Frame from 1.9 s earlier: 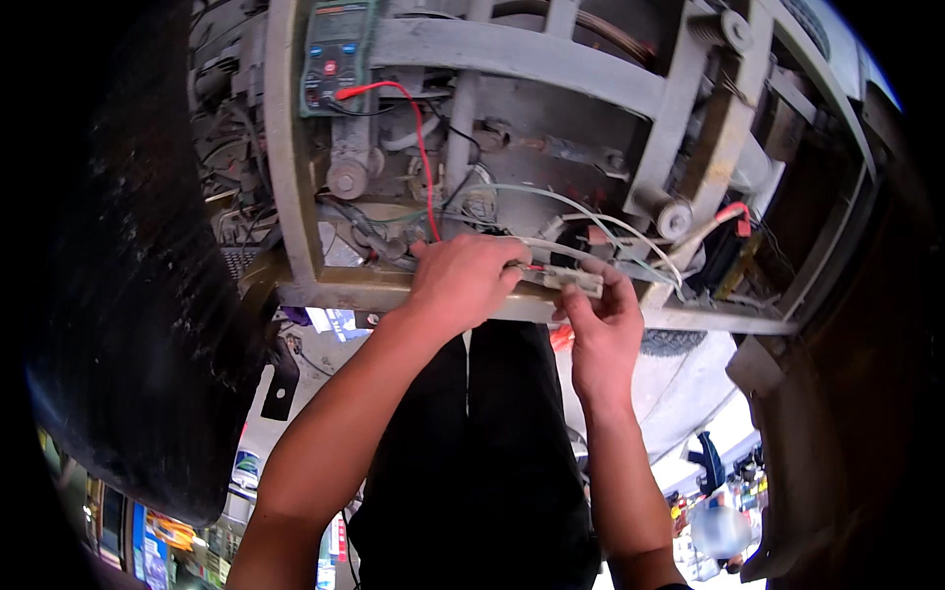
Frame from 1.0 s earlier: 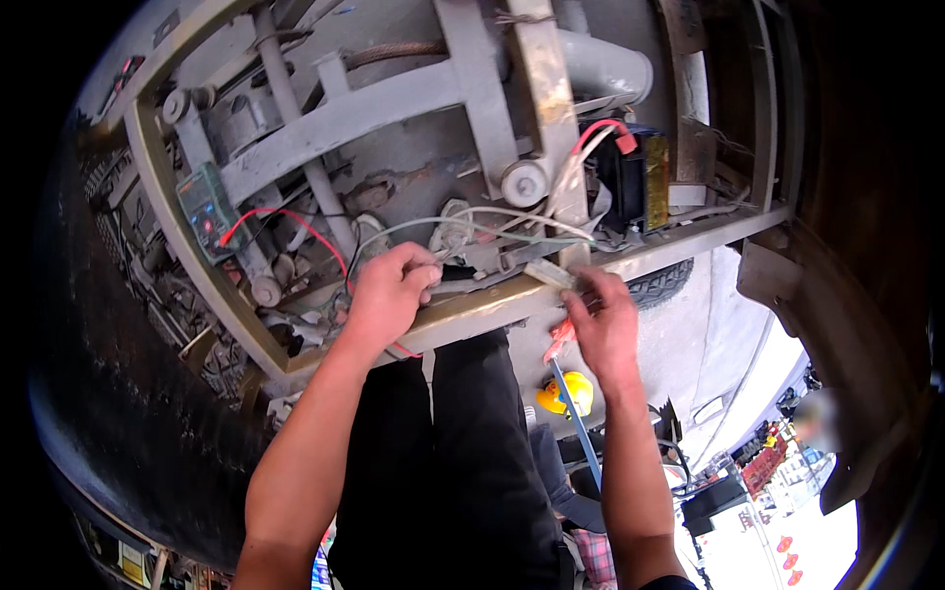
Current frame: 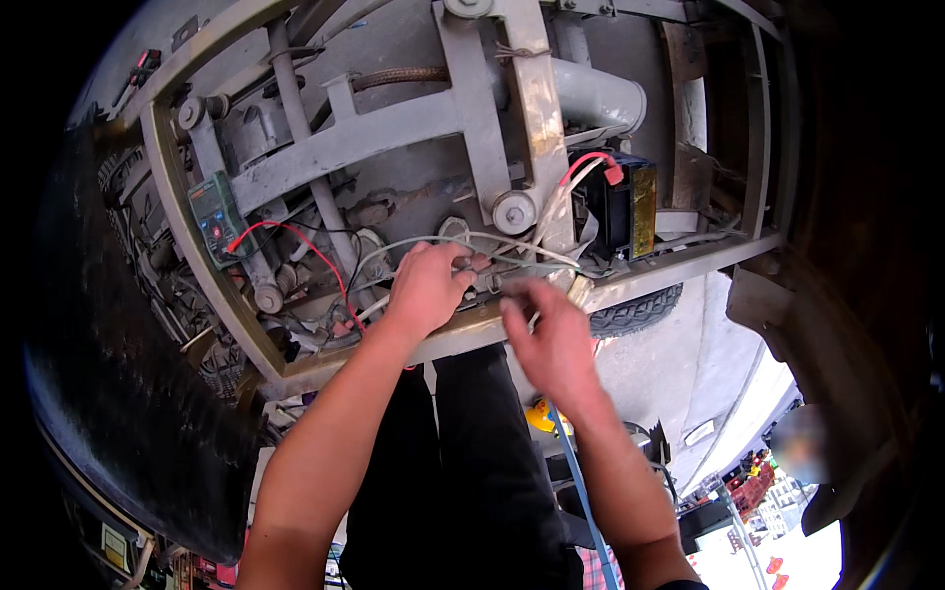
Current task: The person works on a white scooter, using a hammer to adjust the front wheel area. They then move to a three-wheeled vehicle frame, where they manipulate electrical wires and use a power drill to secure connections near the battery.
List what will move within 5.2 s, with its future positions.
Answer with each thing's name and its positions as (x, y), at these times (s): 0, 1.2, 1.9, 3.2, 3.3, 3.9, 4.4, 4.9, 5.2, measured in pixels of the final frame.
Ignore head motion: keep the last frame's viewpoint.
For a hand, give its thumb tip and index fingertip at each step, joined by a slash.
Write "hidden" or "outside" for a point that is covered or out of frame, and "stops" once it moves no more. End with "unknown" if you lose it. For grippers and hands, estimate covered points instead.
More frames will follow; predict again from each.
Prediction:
left hand: (468, 277)/(465, 257) (443, 298)/(444, 285) (445, 302)/(453, 278) (536, 332)/(533, 318) (535, 331)/(529, 313) (496, 346)/(501, 341) (472, 326)/(481, 322) (480, 305)/(477, 304) (440, 281)/(433, 282)
right hand: (509, 307)/(513, 291) (569, 220)/(562, 210) (610, 179)/(616, 157) (574, 301)/(570, 293) (561, 301)/(549, 299) (536, 304)/(519, 306) (529, 294)/(519, 309) (498, 293)/(492, 310) (480, 327)/(477, 338)

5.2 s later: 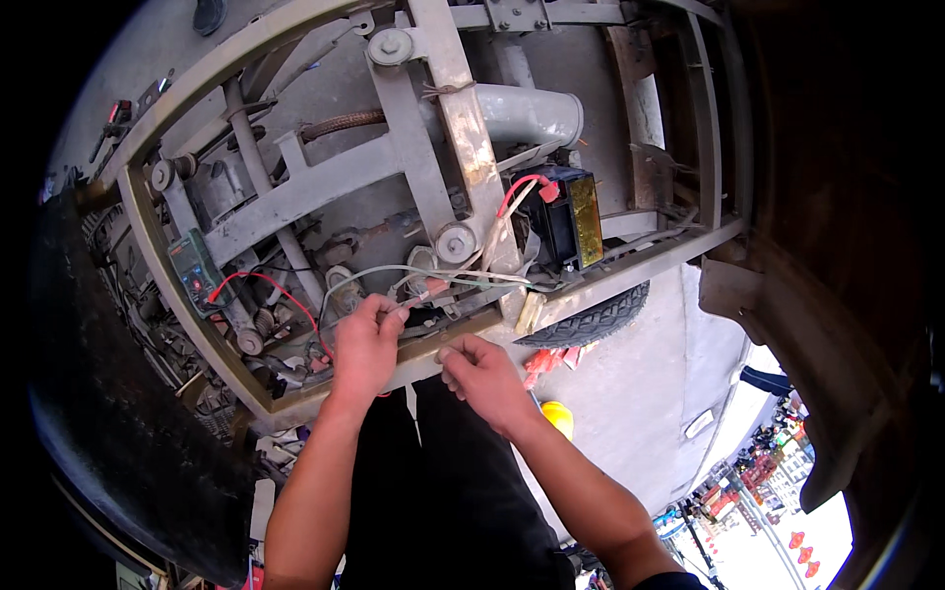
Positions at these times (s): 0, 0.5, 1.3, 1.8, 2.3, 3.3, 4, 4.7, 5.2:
white wire with pink connector: (487, 248) (492, 242) (486, 256) (489, 252) (479, 269) (485, 278) (486, 269) (483, 276) (489, 271)
left hand: (401, 312)/(396, 313) (380, 288)/(379, 284) (395, 304)/(389, 294) (383, 344)/(381, 336) (399, 417)/(393, 411) (402, 370)/(404, 347) (404, 362)/(407, 351) (377, 345)/(378, 340) (369, 350)/(369, 351)
right hand: (441, 351)/(440, 362) (545, 257)/(546, 246) (547, 188)/(543, 174) (461, 320)/(455, 297) (411, 376)/(416, 366) (420, 361)/(421, 370) (415, 359)/(421, 360) (382, 355)/(385, 328) (392, 355)/(397, 341)

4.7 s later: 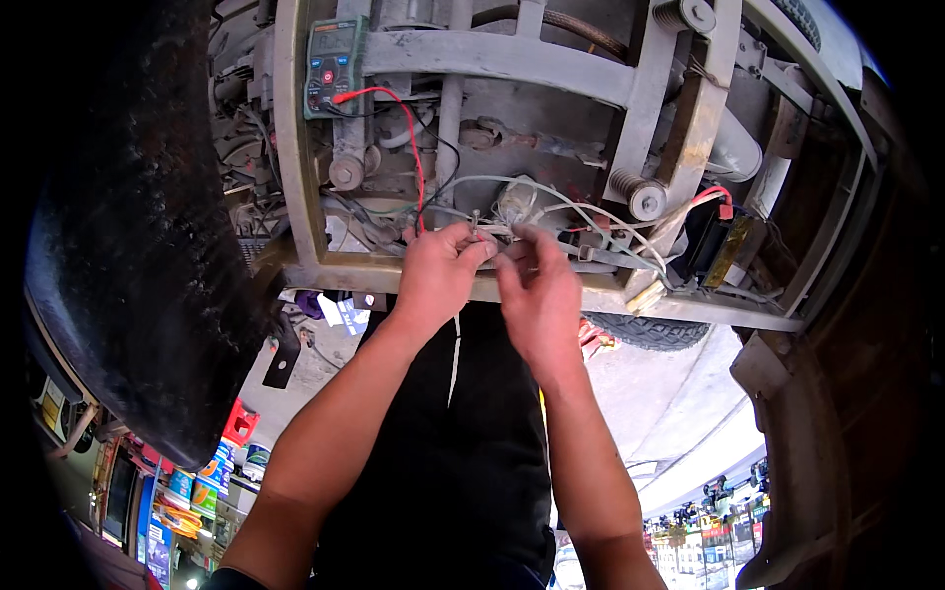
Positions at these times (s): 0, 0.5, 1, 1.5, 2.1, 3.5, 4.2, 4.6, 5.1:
cordless drill: hidden hidden hidden hidden hidden (385, 295) (417, 262) (406, 395) (370, 446)
white wire with pink connector: (642, 243) (644, 241) (657, 224) stops
left hand: (488, 247)/(487, 243) (473, 248)/(470, 249) (462, 310)/(455, 314) (434, 297)/(432, 294) (457, 306)/(453, 301) (428, 317)/(434, 315) (436, 255)/(440, 263) (437, 410)/(427, 404) (397, 477)/(392, 454)
right hand: (499, 260)/(514, 235) (493, 265)/(505, 254) (547, 308)/(552, 315) (712, 222)/(726, 210) (727, 219)/(734, 208) (750, 150)/(766, 150) (788, 143)/(804, 134) (755, 153)/(773, 151) (731, 188)/(741, 192)

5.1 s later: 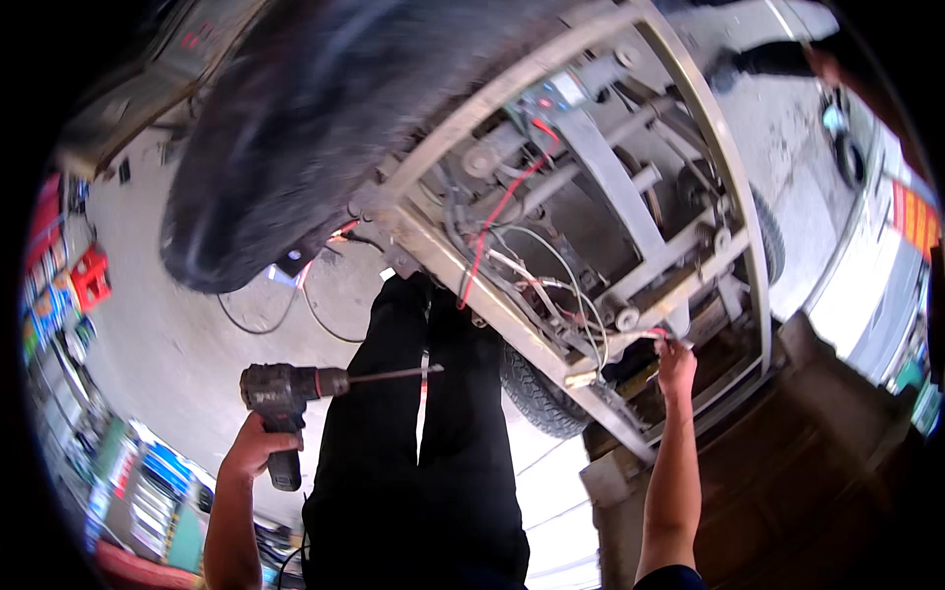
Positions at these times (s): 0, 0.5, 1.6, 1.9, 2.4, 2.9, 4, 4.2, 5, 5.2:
cordless drill: (281, 395) (448, 351) (539, 315) (571, 317) (576, 323) (599, 274) stops
left hand: (296, 442)/(296, 415) (433, 406)/(446, 372) (531, 377)/(533, 357) (564, 376)/(564, 358) (577, 381)/(573, 362) (606, 325)/(593, 323) (605, 324)/(596, 317) (604, 327)/(596, 319) (609, 328)/(601, 323) (614, 327)/(604, 323)
right hand: (660, 342)/(663, 348) (652, 343)/(654, 345) (652, 340)/(650, 347) (651, 338)/(648, 346) (648, 337)/(647, 344) (650, 336)/(648, 346) (651, 336)/(647, 344) (651, 337)/(647, 346) (645, 362)/(651, 353) (646, 360)/(649, 352)

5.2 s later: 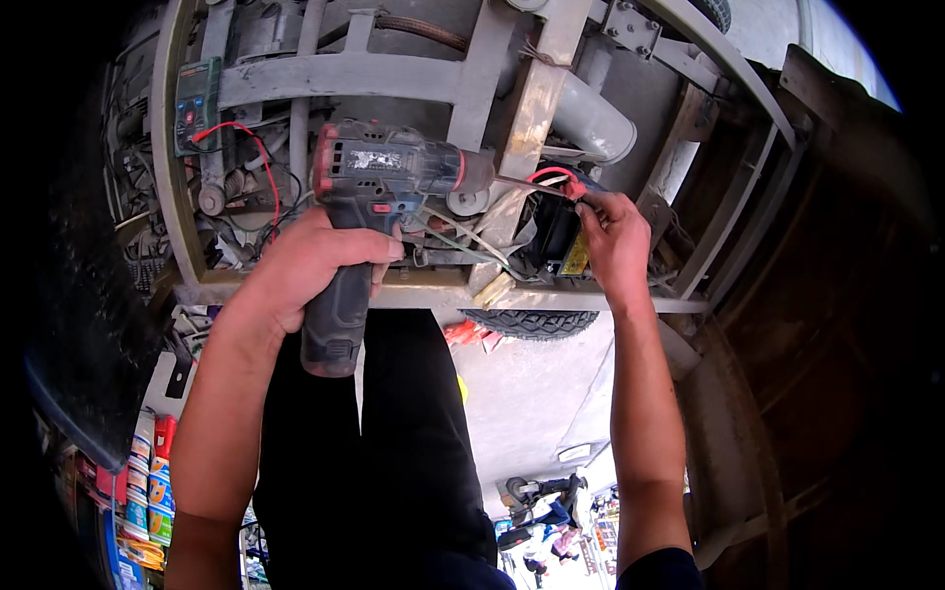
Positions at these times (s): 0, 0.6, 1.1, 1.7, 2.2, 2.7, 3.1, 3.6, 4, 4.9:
cordless drill: (372, 171) (358, 184) (297, 309) (354, 309) (347, 299) (358, 281) (364, 287) (421, 295) (432, 284) (421, 294)
left hand: (394, 245)/(394, 242) (378, 262)/(389, 251) (318, 372)/(328, 350) (373, 360)/(381, 327) (373, 352)/(384, 312) (402, 318)/(406, 306) (413, 313)/(422, 305) (462, 348)/(464, 318) (467, 327)/(466, 321) (558, 196)/(549, 183)

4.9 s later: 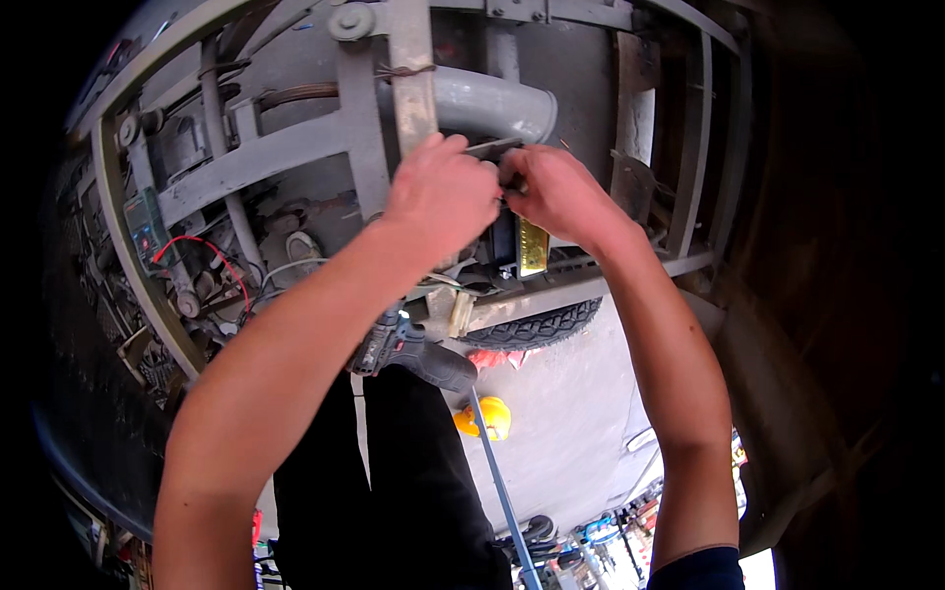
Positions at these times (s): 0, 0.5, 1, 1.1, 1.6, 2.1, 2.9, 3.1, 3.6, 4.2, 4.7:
white wire with pink connector: hidden hidden hidden hidden hidden hidden hidden hidden (465, 236) (357, 155) hidden
red battery cable with terminal cap: hidden hidden hidden hidden hidden hidden (490, 203) (486, 218) (470, 245) (483, 244) (477, 211)
left hand: (487, 197)/(473, 188) (485, 193)/(477, 184) (486, 193)/(478, 183) (487, 194)/(478, 184) (484, 194)/(476, 187) (481, 200)/(476, 190) (481, 213)/(487, 190) (489, 228)/(486, 197) (473, 212)/(479, 211) outside (376, 180)/(360, 173)
right hand: (516, 194)/(508, 178) (513, 198)/(510, 187) (512, 199)/(506, 182) (514, 199)/(507, 181) (513, 201)/(509, 186) (517, 203)/(513, 187) (510, 215)/(508, 202) (509, 217)/(498, 199) (501, 223)/(488, 200) (521, 233)/(511, 218) (496, 209)/(496, 198)

